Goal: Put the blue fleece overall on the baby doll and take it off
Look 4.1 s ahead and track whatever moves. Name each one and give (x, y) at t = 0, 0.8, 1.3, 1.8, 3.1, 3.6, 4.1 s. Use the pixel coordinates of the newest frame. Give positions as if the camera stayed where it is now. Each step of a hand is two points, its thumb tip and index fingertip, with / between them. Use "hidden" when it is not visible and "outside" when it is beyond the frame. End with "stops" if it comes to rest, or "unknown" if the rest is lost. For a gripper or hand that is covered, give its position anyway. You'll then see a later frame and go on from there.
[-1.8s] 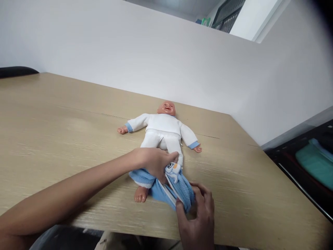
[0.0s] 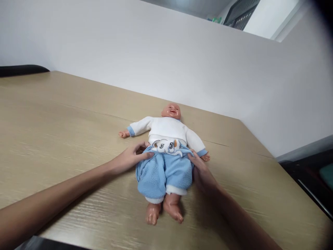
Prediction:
blue fleece overall: (165, 169) (163, 164) (165, 159) (164, 160) (163, 163) (163, 161) (164, 160)
baby doll in white clothes: (167, 138) (167, 142) (167, 142) (167, 143) stops
left hand: (156, 152)/(152, 151) (160, 134)/(157, 136) (160, 133)/(152, 137) (153, 132)/(151, 137) (148, 136)/(148, 137) (151, 133)/(151, 134) (150, 131)/(152, 132)
right hand: (187, 153)/(183, 151) (178, 148)/(180, 148) (182, 143)/(180, 142) (187, 142)/(182, 141) (188, 149)/(188, 150) (185, 140)/(184, 142) (191, 143)/(183, 139)

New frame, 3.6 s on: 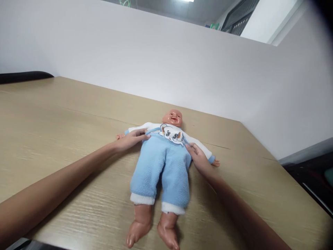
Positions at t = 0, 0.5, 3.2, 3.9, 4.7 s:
right hand: (185, 142)/(184, 144) (191, 145)/(184, 142) (191, 152)/(190, 148) stops

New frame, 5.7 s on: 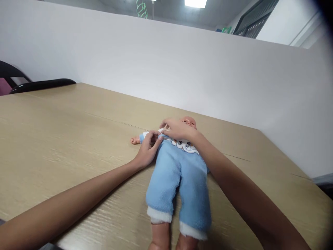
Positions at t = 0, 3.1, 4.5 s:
left hand: (162, 137)/(162, 137) (175, 127)/(172, 128) (158, 146)/(160, 143)
right hand: (164, 132)/(161, 131) (181, 129)/(182, 131) (182, 135)/(183, 137)

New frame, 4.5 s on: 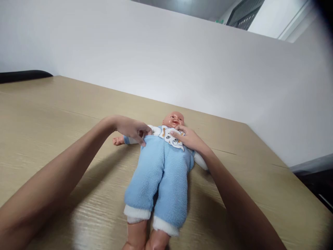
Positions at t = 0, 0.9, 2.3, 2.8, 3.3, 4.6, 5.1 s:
left hand: (144, 145)/(146, 142) (193, 143)/(194, 141) (193, 139)/(187, 139) (186, 135)/(187, 132) (181, 134)/(185, 132) (155, 138)/(153, 138) (151, 139)/(147, 146)
right hand: (170, 132)/(172, 134) (211, 156)/(219, 145) unknown

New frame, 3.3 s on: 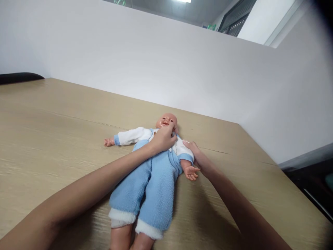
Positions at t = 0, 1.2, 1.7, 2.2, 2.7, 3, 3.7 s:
blue fleece overall: (151, 177) (150, 175) (152, 175) (153, 175) (158, 176) stops
left hand: (173, 136)/(177, 133) (146, 140)/(145, 140) (142, 141)/(138, 148) (140, 140)/(139, 145) (144, 141)/(142, 146) (142, 142)/(141, 141) (189, 160)/(192, 143)
right hand: (182, 140)/(181, 143) (177, 157)/(177, 158) (178, 152)/(178, 151) unknown

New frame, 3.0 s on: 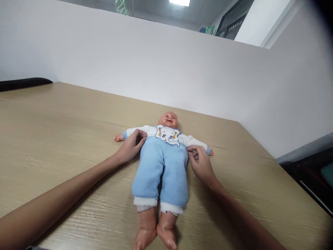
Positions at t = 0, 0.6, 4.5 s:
blue fleece overall: (163, 165) (163, 167) (143, 158)
baby doll in white clothes: (165, 149) (165, 148) (150, 139)
left hand: (147, 137)/(146, 137) (190, 153)/(193, 138) unknown
right hand: (191, 152)/(190, 151) (202, 155)/(208, 147) (163, 129)/(162, 126)

